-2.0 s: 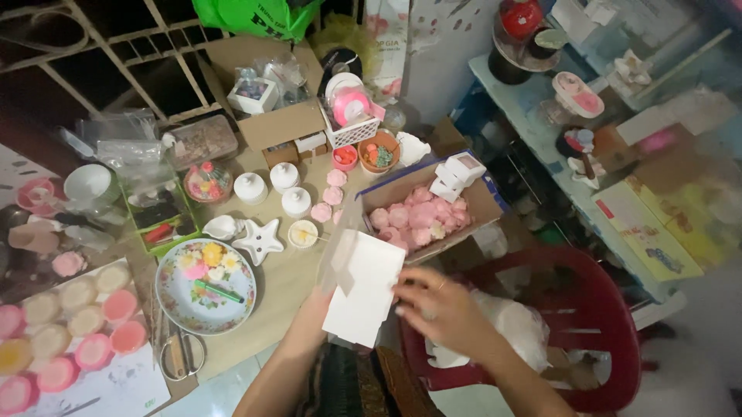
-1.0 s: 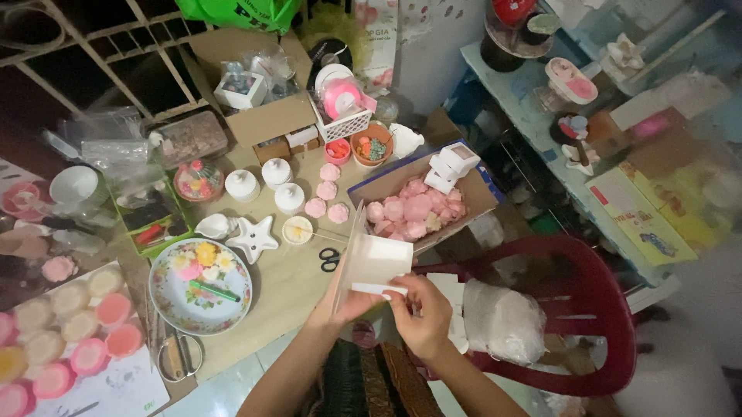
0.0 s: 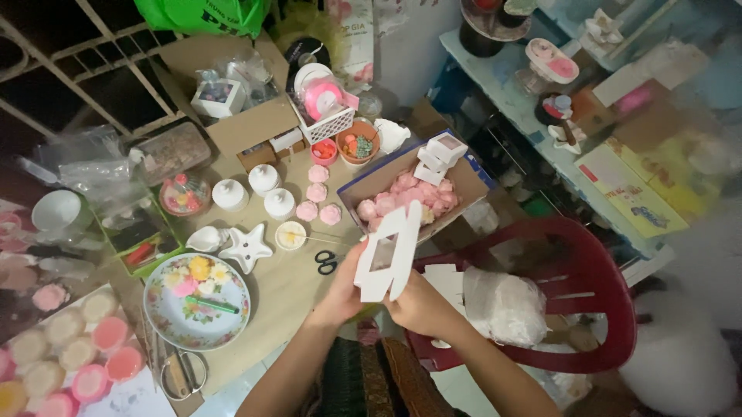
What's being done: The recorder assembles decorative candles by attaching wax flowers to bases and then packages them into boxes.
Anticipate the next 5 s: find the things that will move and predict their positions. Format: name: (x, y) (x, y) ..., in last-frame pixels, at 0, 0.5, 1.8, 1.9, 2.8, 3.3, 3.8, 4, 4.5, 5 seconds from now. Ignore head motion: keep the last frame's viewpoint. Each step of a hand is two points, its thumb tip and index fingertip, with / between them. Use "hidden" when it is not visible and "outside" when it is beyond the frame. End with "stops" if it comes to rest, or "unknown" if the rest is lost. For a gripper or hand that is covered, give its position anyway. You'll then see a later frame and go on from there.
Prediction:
white gift box with window lid: (388, 255) (395, 243) (409, 285) (407, 272) (317, 260) (326, 260) (318, 263) (316, 264) (309, 267) (344, 255)
left hand: (364, 240)/(389, 240) (356, 254)/(386, 250) (396, 280)/(405, 289) (400, 275)/(408, 281) (323, 269)/(329, 267) (332, 269)/(337, 267) unknown
right hand: (382, 296)/(369, 280) (375, 267)/(375, 260) (431, 281)/(430, 276) (450, 283)/(440, 277) (509, 324)/(514, 318) (499, 323)/(508, 315) (486, 341)/(499, 332) (479, 341)/(490, 333) (510, 342)/(502, 347) (504, 321)/(507, 330)

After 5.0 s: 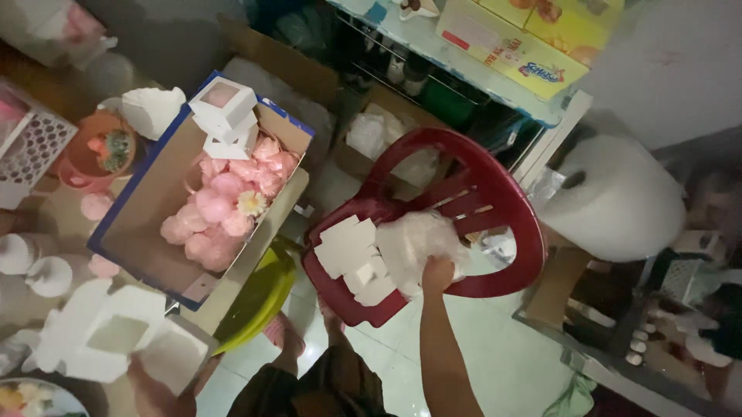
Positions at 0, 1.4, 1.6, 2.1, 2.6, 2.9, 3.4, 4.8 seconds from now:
white gift box with window lid: (130, 338) (193, 216) stops
plastic bag of white shredded paper: (421, 250) (431, 241) (428, 243) (425, 244) (428, 244) (432, 238) (425, 245) (423, 241)
left hand: (141, 351)/(164, 329) (442, 262)/(452, 256) (439, 255)/(439, 257) (429, 254)/(429, 248) (436, 244)/(437, 244) (433, 260)/(431, 249) (439, 245)/(431, 247) (435, 248)/(429, 258)
right hand: (427, 256)/(433, 263) (470, 269)/(469, 259) (464, 271)/(460, 263) (437, 283)/(440, 264) (446, 278)/(449, 281) (444, 270)/(445, 269) (444, 281)/(445, 279) (544, 305)/(524, 307)

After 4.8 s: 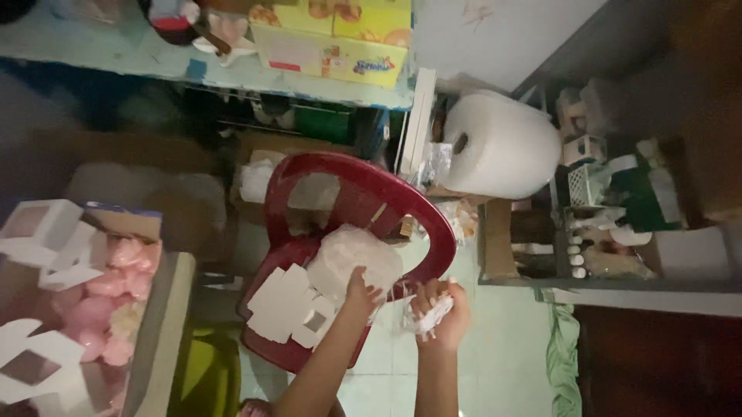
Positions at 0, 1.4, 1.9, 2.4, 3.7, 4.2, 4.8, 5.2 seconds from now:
white gift box with window lid: (37, 373) (37, 373) (62, 385) (66, 369) outside outside outside outside
plastic bag of white shredded paper: (354, 264) (322, 335) stops
wad of white shredded paper: (429, 315) outside outside outside outside outside outside outside
left hand: (364, 267)/(367, 278) outside outside outside outside outside outside outside
right hand: (459, 283)/(443, 295) outside outside outside/(57, 408) outside outside outside outside

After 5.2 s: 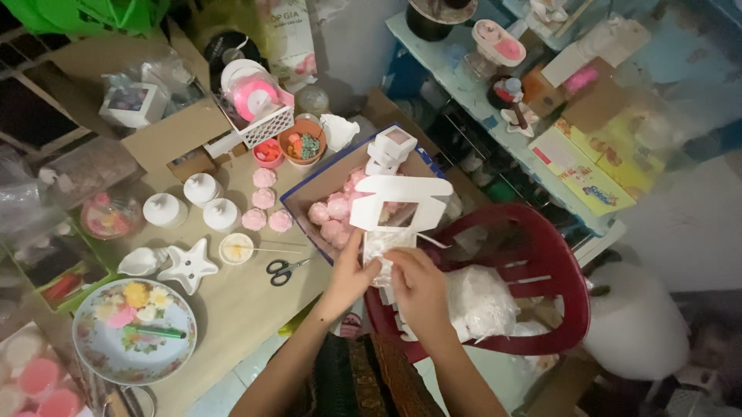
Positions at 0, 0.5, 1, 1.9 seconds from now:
right hand: (395, 267)/(389, 252) (389, 270)/(380, 247) (411, 261)/(418, 228) (383, 265)/(385, 246)

